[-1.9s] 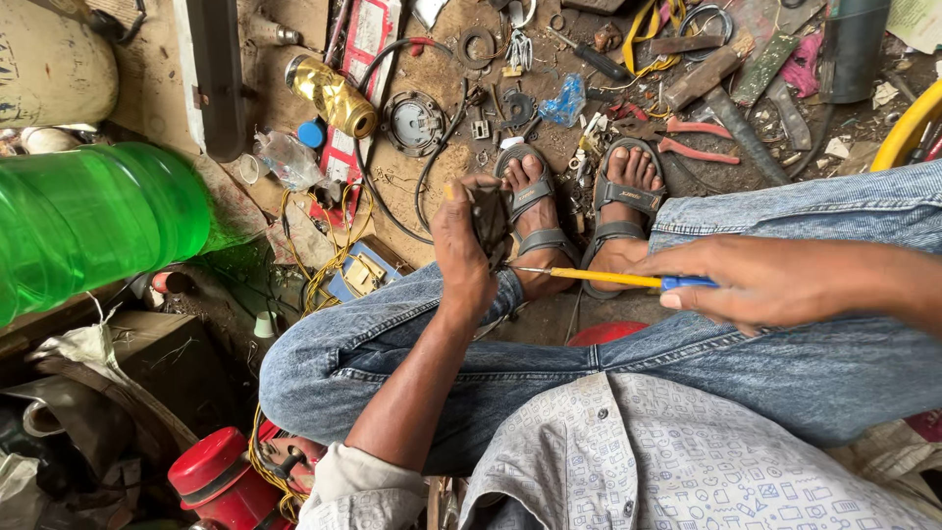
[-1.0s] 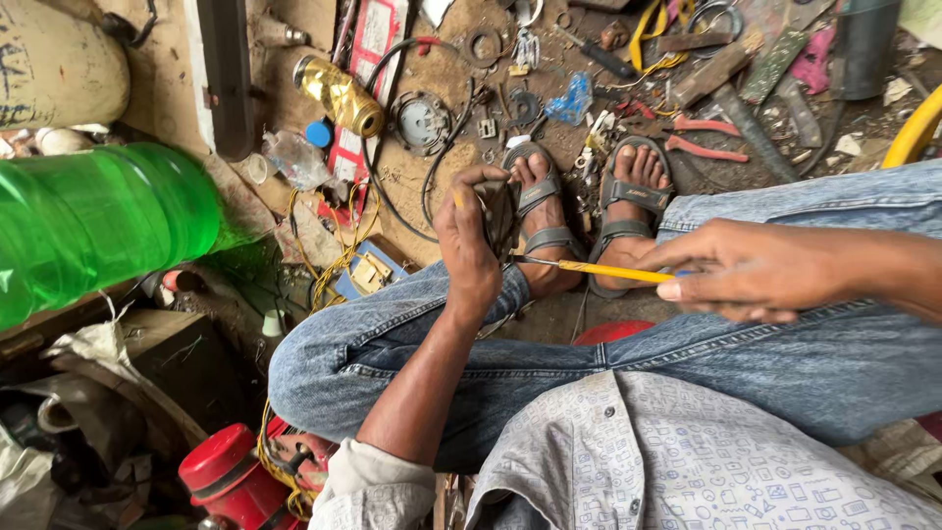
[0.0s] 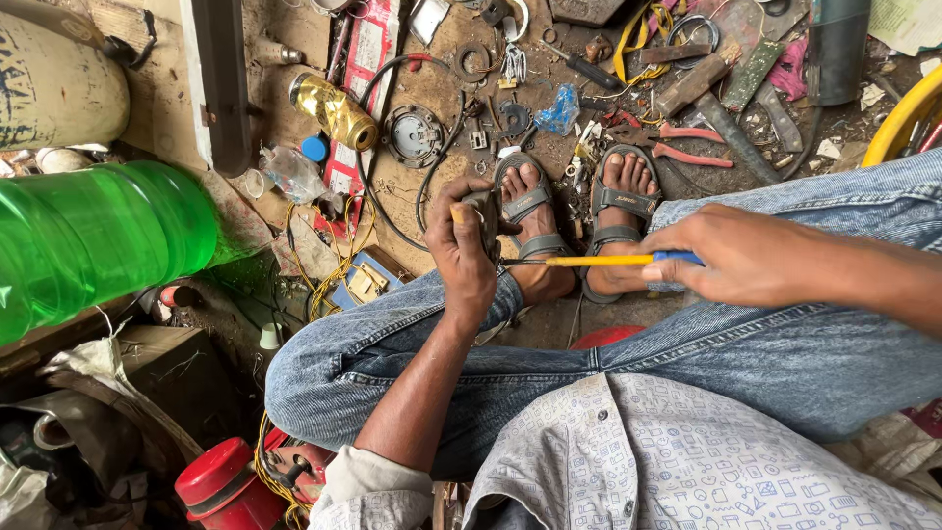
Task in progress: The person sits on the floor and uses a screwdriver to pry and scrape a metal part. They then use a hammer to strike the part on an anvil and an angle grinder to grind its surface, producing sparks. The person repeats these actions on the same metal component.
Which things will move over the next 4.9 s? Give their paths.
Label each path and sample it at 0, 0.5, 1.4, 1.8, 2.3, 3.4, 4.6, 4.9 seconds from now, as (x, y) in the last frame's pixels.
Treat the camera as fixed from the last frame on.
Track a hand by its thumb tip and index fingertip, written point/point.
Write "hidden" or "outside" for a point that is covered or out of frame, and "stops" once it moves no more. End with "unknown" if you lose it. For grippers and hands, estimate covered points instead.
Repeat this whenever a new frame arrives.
yellow screwdriver with blue handle: (618, 261) (617, 268) (619, 263) (616, 256) (621, 246) (622, 230) (629, 228) (634, 234)
left hand: (461, 209)/(485, 188) (449, 193)/(481, 188) (445, 188)/(475, 186) (444, 190)/(477, 194) (445, 189)/(478, 192) (431, 184)/(468, 188) (447, 192)/(490, 188) (451, 193)/(496, 190)
right hand: (648, 276)/(627, 252) (657, 292)/(612, 256) (638, 286)/(619, 253) (637, 267)/(635, 248) (655, 248)/(666, 241) (650, 248)/(646, 210) (659, 239)/(653, 226) (660, 238)/(647, 227)

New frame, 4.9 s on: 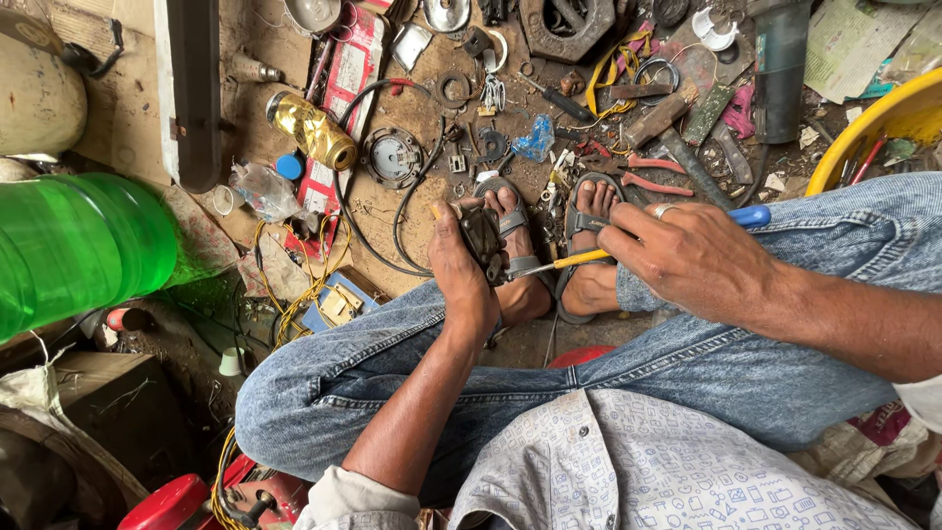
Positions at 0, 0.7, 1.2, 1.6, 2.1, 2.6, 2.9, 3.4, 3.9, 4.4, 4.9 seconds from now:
yellow screwdriver with blue handle: (612, 250) (625, 250) (571, 277) (611, 214) (649, 210) (612, 256) (610, 247) (585, 258) (577, 266) (576, 263) (569, 254)
small grey metal housing part: (481, 238) (488, 241) (506, 233) (431, 231) (505, 249) (555, 283) (537, 267) (469, 235) (462, 231) (458, 235) (479, 240)
left hand: (437, 207)/(480, 207) (433, 206)/(491, 201) (446, 212)/(490, 192) (367, 225)/(418, 196) (431, 206)/(520, 196) (474, 219)/(576, 211) (462, 217)/(554, 210) (396, 222)/(472, 191) (390, 224)/(461, 188) (387, 225)/(451, 191) (410, 225)/(472, 197)
right hand: (636, 254)/(624, 244) (615, 266)/(610, 236) (549, 292)/(540, 263) (587, 224)/(585, 195) (595, 221)/(593, 192) (575, 274)/(536, 216) (564, 279)/(547, 209) (578, 281)/(563, 245) (586, 287)/(554, 254) (593, 279)/(556, 252) (575, 272)/(564, 248)

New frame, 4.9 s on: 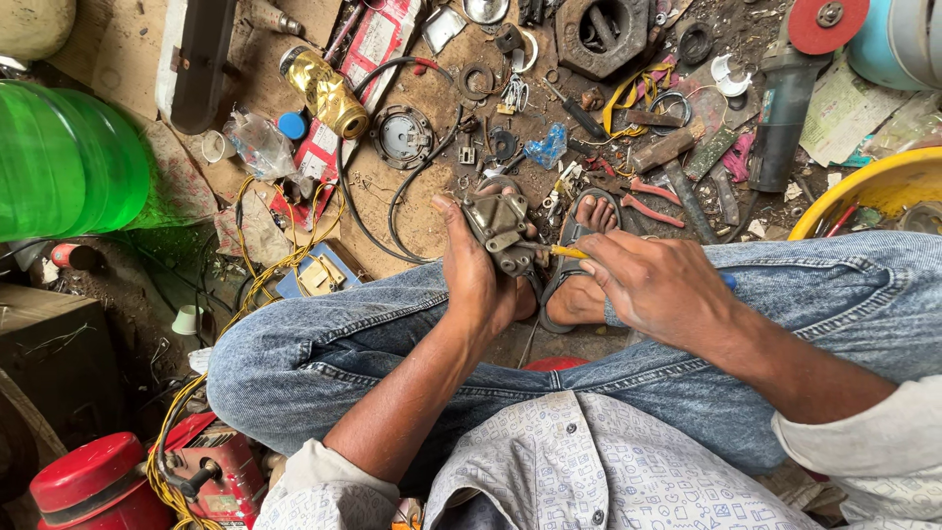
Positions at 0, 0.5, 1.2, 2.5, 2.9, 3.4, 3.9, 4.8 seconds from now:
yellow screwdriver with blue handle: (589, 256) (583, 258) (617, 242) (636, 259) (654, 235) (916, 92) (666, 182) (658, 177)
small grey metal housing part: (499, 230) (496, 226) (486, 232) (490, 268) (493, 257) (525, 213) (594, 74) (623, 20)
angle grinder with red disc: (787, 97) (787, 97) (787, 97) (787, 97) (787, 97) (787, 97) (787, 97) (818, 77)
left hand: (435, 203)/(498, 187) (438, 201)/(502, 185) (438, 184)/(499, 185) (470, 188)/(525, 226) (459, 186)/(518, 219) (493, 177)/(523, 192) (621, 66)/(604, 50) (656, 108)/(644, 74)
right hand: (592, 274)/(585, 249) (580, 272)/(573, 251) (609, 259)/(603, 231) (627, 270)/(606, 249) (634, 250)/(621, 236) (896, 97)/(886, 81) (659, 194)/(657, 179) (777, 124)/(788, 111)

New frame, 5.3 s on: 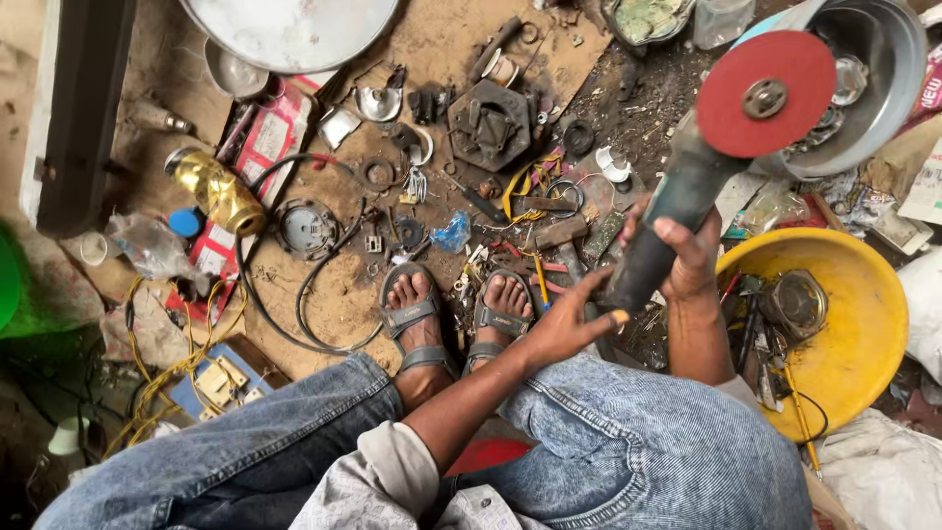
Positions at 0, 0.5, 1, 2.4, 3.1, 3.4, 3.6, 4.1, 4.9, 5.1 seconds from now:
small grey metal housing part: (490, 125) (490, 125) (490, 125) (491, 135) (495, 134) (496, 134) (496, 135) (496, 136) stops
angle grinder with red disc: (695, 174) (666, 155) (618, 142) (575, 159) (577, 160) (577, 161) (576, 163) (577, 162) (592, 158) (630, 148)
left hand: (624, 325)/(613, 268) (606, 298)/(595, 252) (488, 160)/(437, 127) (493, 150)/(468, 113) (493, 150)/(469, 113) (494, 149)/(467, 113) (493, 149)/(467, 112) (492, 151)/(467, 113) (495, 157)/(461, 109) (563, 234)/(559, 174)
right hand: (662, 225)/(655, 197) (636, 194)/(634, 170) (592, 181)/(623, 129) (567, 204)/(598, 139) (570, 203)/(595, 142) (570, 206)/(601, 145) (564, 205)/(602, 134) (570, 208)/(604, 142) (576, 197)/(595, 152) (617, 194)/(623, 164)

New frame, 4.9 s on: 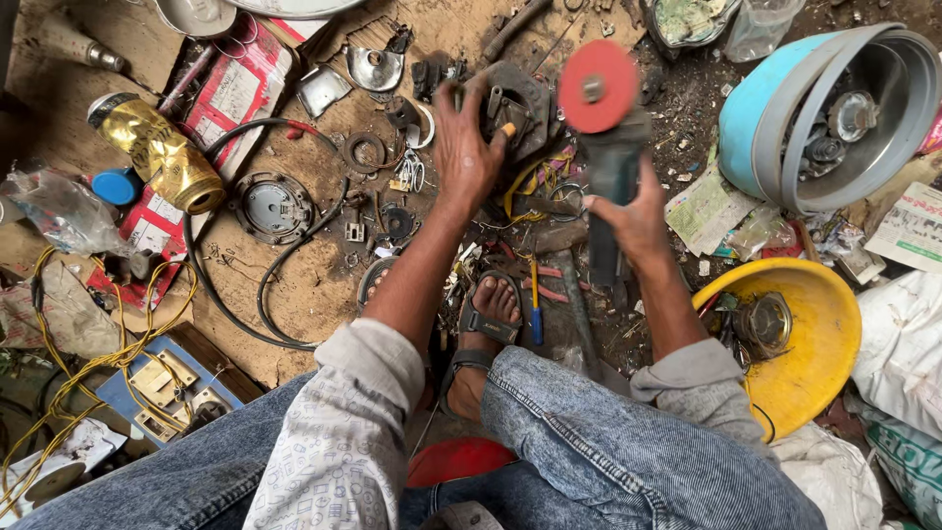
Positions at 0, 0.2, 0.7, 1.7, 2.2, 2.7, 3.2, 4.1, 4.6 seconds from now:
yellow screwdriver with blue handle: (534, 289) (534, 289) (534, 289) (534, 289) (534, 289) (534, 289) (534, 289) (537, 288) (803, 392)
small grey metal housing part: (509, 115) (506, 112) (506, 112) (506, 112) (506, 112) (495, 109) (496, 113) (477, 148) (450, 277)
angle grinder with red disc: (611, 159) (655, 156) (662, 176) (701, 188) (672, 185) (677, 191) (675, 196) (665, 203) (665, 203)
left hand: (500, 136)/(470, 73) (568, 238)/(581, 175) (613, 313)/(642, 301) (564, 285)/(573, 248) (505, 117)/(456, 69) (501, 127)/(469, 86) (492, 126)/(464, 81) (491, 154)/(472, 123) (313, 263)/(411, 236)
right hand: (588, 199)/(614, 152) (634, 204)/(641, 169) (646, 210)/(635, 195) (669, 201)/(693, 184) (646, 198)/(677, 189) (645, 224)/(697, 202) (642, 242)/(694, 217) (531, 317)/(542, 301) (814, 442)/(816, 378)

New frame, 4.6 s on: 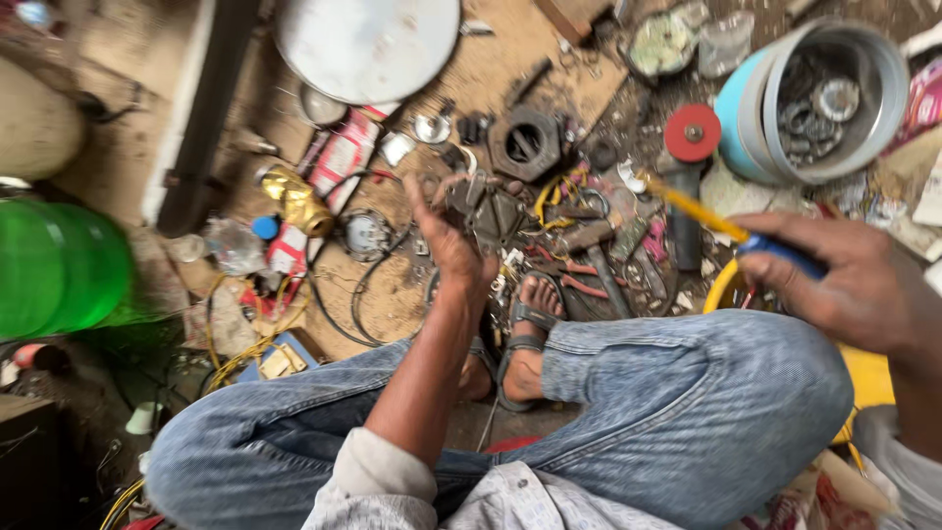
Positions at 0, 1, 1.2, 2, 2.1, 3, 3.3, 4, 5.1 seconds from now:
yellow screwdriver with blue handle: (721, 224) (559, 363) (557, 371) (566, 369) (563, 357) (577, 343) (575, 346) (577, 327) (553, 301)
small grey metal housing part: (490, 211) (393, 292) (392, 301) (444, 314) (450, 306) (489, 322) (483, 327) (473, 302) (493, 170)
left hand: (408, 183)/(463, 175) (329, 284)/(399, 237) (326, 302)/(403, 244) (423, 326)/(462, 279) (431, 308)/(465, 275) (467, 320)/(491, 291) (460, 315)/(485, 296) (444, 278)/(463, 287) (468, 161)/(468, 160)
right hand: (749, 269)/(742, 226) (597, 386)/(583, 342) (598, 395)/(583, 352) (592, 388)/(577, 365) (591, 379)/(583, 353) (591, 350)/(630, 378) (598, 356)/(648, 385) (602, 350)/(635, 356) (584, 295)/(599, 279)

